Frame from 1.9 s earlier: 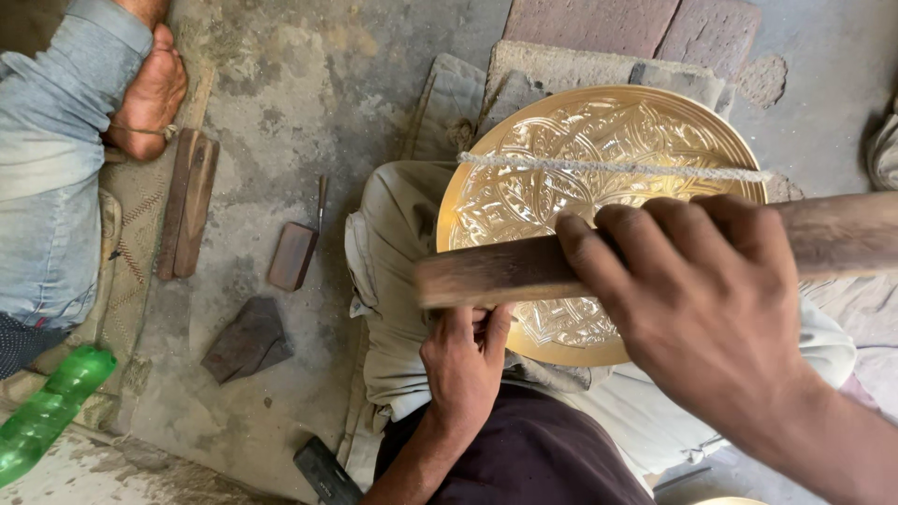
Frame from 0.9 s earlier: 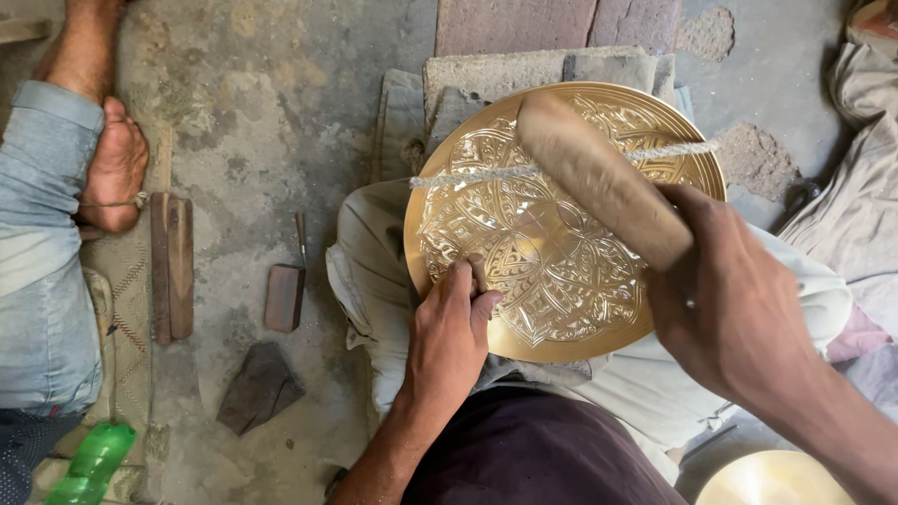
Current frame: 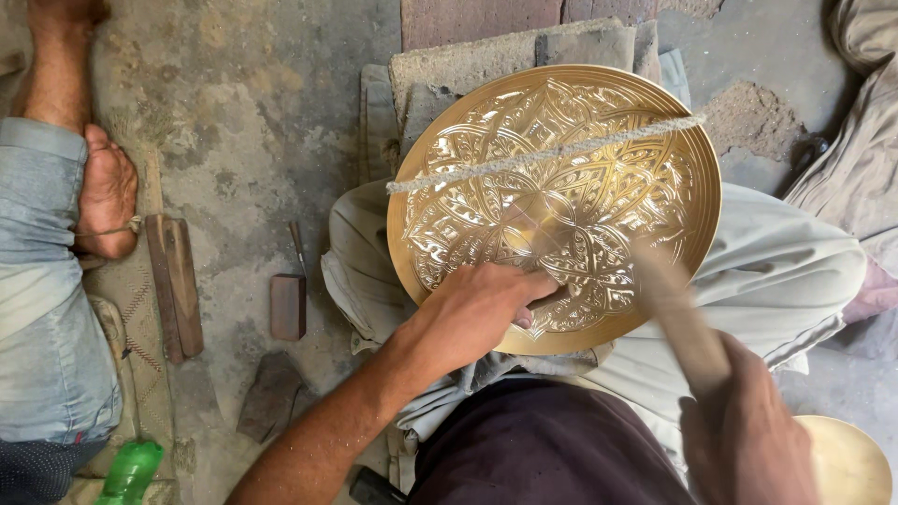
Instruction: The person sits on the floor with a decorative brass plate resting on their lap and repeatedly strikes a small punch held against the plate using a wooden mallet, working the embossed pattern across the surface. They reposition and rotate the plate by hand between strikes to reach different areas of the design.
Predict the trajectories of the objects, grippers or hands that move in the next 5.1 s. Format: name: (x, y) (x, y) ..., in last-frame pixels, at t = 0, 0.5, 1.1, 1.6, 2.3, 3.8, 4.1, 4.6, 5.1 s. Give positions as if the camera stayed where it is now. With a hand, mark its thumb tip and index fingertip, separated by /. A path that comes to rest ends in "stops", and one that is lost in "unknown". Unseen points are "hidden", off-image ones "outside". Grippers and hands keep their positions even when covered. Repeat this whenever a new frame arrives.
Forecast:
wooden mallet stick: (709, 368) (726, 364) (639, 289) (596, 246) (641, 228) (549, 256) (581, 252) (600, 237) (651, 237)
small metal punch: (547, 296) (530, 284) (498, 268) (453, 277) (468, 274) (437, 314) (438, 308) (448, 309) (489, 271)
left hand: (519, 303)/(546, 292) (522, 306)/(525, 280) (497, 300)/(494, 267) (475, 292)/(452, 271) (489, 293)/(467, 278) (470, 316)/(451, 321) (472, 307)/(451, 310) (477, 305)/(455, 300) (504, 301)/(485, 279)
right hand: (690, 398)/(730, 333) (707, 398)/(759, 315) (680, 312)/(642, 255) (621, 256)/(570, 200) (674, 256)/(657, 183) (576, 245)/(535, 191) (643, 261)/(601, 199) (626, 246)/(590, 198) (676, 257)/(679, 203)

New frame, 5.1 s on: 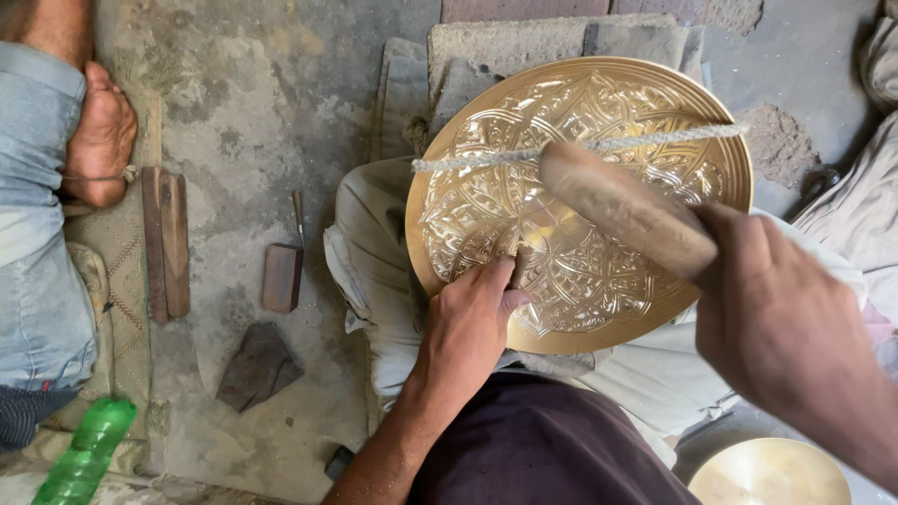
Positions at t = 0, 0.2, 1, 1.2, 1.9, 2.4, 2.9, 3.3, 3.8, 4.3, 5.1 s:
wooden mallet stick: (688, 245) (704, 274) (633, 254) (687, 251) (726, 328) (734, 382) (706, 325) (669, 268) (688, 236) (622, 256) (740, 314)
small metal punch: (516, 262) (533, 261) (483, 288) (488, 307) (559, 272) (567, 271) (549, 285) (500, 276) (503, 268) (464, 321) (484, 272)
left hand: (528, 294)/(511, 270) (534, 294)/(526, 268) (512, 300)/(489, 305) (517, 301)/(493, 306) (547, 296)/(552, 279) (552, 296)/(558, 276) (527, 295)/(549, 277) (518, 297)/(498, 276) (519, 293)/(501, 265) (491, 305)/(469, 302) (508, 297)/(488, 274)
right hand: (713, 268)/(721, 214) (745, 307)/(736, 242) (662, 266)/(650, 191) (661, 258)/(615, 212) (750, 347)/(735, 295) (724, 403)/(745, 345) (728, 346)/(721, 297) (696, 278)/(656, 219) (723, 258)/(699, 189) (607, 252)/(577, 210) (740, 344)/(759, 277)

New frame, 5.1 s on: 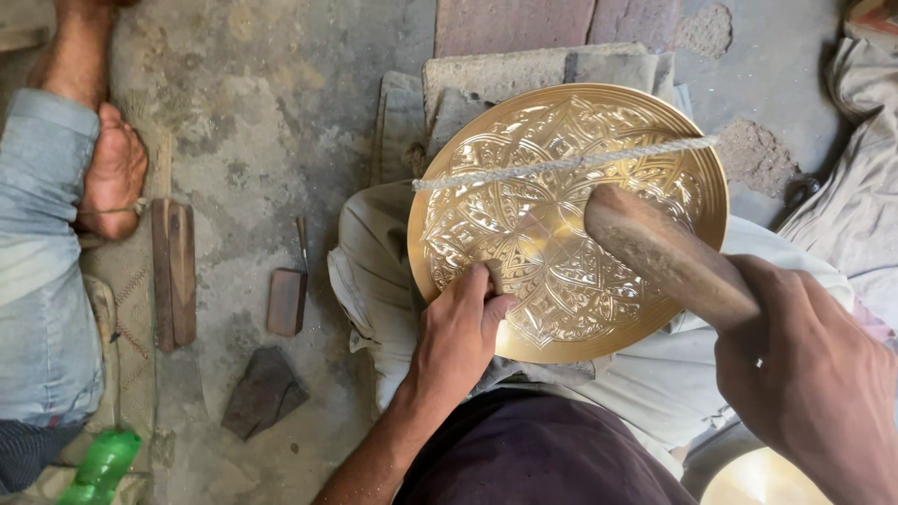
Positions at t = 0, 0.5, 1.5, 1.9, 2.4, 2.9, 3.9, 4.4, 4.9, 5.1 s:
wooden mallet stick: (730, 302) (717, 304) (722, 491) (684, 478) (742, 340) (700, 244) (602, 226) (640, 235) (661, 246) (654, 246)
small metal punch: (491, 275) (530, 297) (594, 363) (594, 372) (504, 320) (483, 310) (475, 286) (478, 296) (479, 289) (479, 287)
left hand: (515, 297)/(495, 277) (548, 327)/(528, 298) (560, 366)/(597, 364) (556, 367)/(584, 365) (533, 331)/(508, 327) (511, 313)/(485, 312) (499, 298)/(475, 291) (502, 295)/(479, 294) (500, 289)/(479, 277) (497, 290)/(480, 281)
right hand: (733, 329)/(743, 265) (734, 326)/(732, 258) (685, 489)/(745, 464) (677, 492)/(700, 448) (737, 359)/(761, 302) (642, 271)/(588, 210) (625, 234)/(595, 176) (615, 238)/(588, 197) (636, 255)/(607, 200) (637, 259)/(603, 204)

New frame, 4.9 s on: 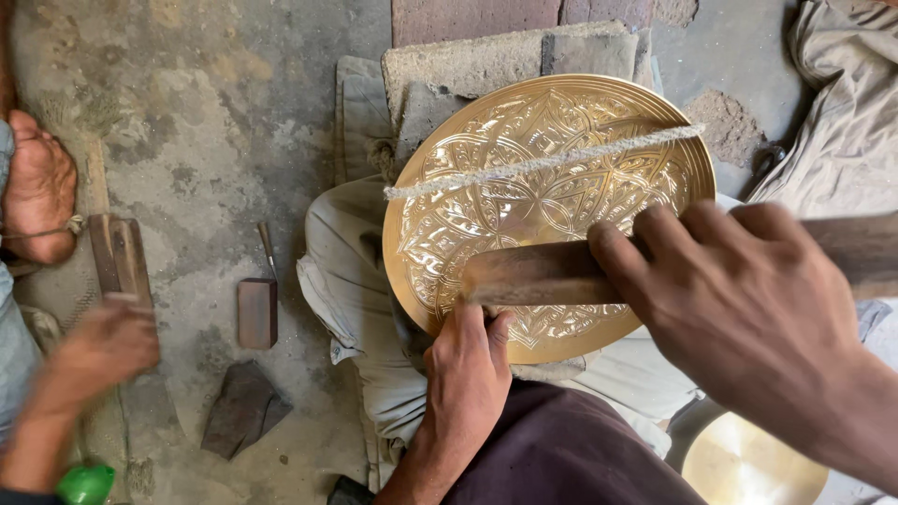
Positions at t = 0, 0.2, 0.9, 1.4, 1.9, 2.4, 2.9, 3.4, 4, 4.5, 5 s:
wooden mallet stick: (681, 267) (673, 267) (661, 256) (652, 265) (674, 282) (673, 278) (621, 267) (603, 262) (629, 268) (594, 243) (612, 222)
small metal punch: (485, 314) (485, 312) (478, 312) (478, 321) (481, 321) (458, 325) (462, 317) (460, 322) stops
left hand: (508, 313)/(484, 301) (505, 314)/(485, 305) (502, 315)/(471, 310) (505, 319)/(479, 312) (504, 317)/(481, 303) (482, 333)/(465, 312) (492, 329)/(466, 317) (487, 332)/(463, 317) (487, 331)/(465, 326) (483, 332)/(453, 313) (482, 334)/(462, 328)
right hand: (654, 276)/(618, 217) (655, 281)/(616, 223) (657, 270)/(615, 223) (648, 263)/(616, 231) (654, 289)/(625, 231) (691, 296)/(680, 234) (631, 306)/(627, 222) (630, 266)/(593, 221) (610, 279)/(588, 233) (630, 265)/(584, 205) (616, 256)/(609, 179)

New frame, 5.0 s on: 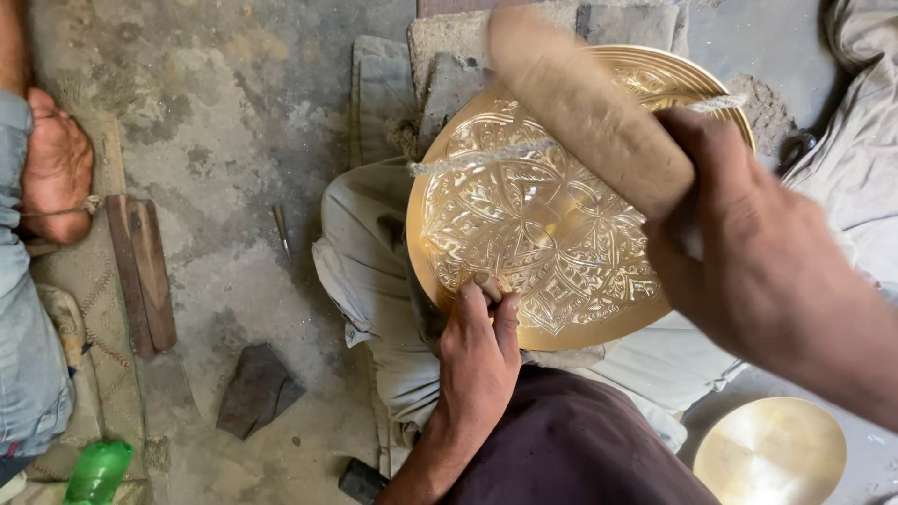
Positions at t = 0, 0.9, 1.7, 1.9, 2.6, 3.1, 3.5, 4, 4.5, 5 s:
wooden mallet stick: (659, 175) (650, 230) (628, 231) (625, 240) (670, 246) (646, 250) (656, 215) (652, 223) (659, 237) (656, 242)
left hand: (514, 299)/(493, 293) (513, 300)/(488, 290) (511, 301)/(490, 293) (506, 302)/(490, 289) (508, 300)/(490, 287) (508, 301)/(486, 293) (507, 300)/(485, 290) (503, 302)/(480, 286) (501, 300)/(479, 278) (501, 298)/(481, 278)
right hand: (663, 211)/(657, 131) (655, 239)/(618, 181) (657, 223)/(641, 184) (659, 243)/(643, 196) (707, 256)/(671, 193) (671, 251)/(629, 206) (688, 246)/(680, 184) (678, 233)/(649, 178) (661, 234)/(623, 197) (693, 251)/(635, 206)

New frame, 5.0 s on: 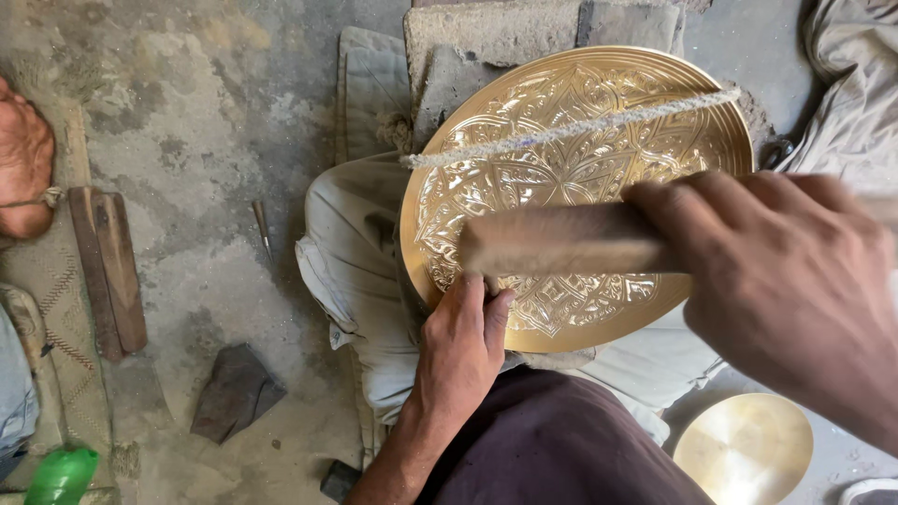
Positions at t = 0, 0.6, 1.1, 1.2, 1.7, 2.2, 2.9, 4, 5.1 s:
wooden mallet stick: (673, 236) (668, 222) (672, 239) (655, 218) (660, 209) (660, 226) (666, 245) (777, 294) hidden
small metal punch: (490, 286) (483, 283) (482, 292) (482, 284) (476, 281) (474, 289) (477, 281) (539, 302) (609, 68)
engraved brass plate: (577, 199) (577, 199) (577, 199) (577, 199) (577, 199) (577, 199) (577, 199) (577, 199) (554, 257)
left hand: (511, 293)/(490, 273) (506, 296)/(486, 282) (504, 294)/(481, 276) (503, 294)/(482, 281) (501, 292)/(480, 278) (497, 291)/(475, 271) (501, 292)/(480, 268) (561, 312)/(543, 277) (633, 86)/(596, 82)
right hand: (711, 244)/(651, 200) (692, 240)/(672, 179) (672, 254)/(624, 197) (681, 235)/(650, 173) (678, 221)/(651, 142) (684, 227)/(632, 184) (688, 240)/(650, 191) (750, 285)/(720, 243) (768, 313)/(729, 315)

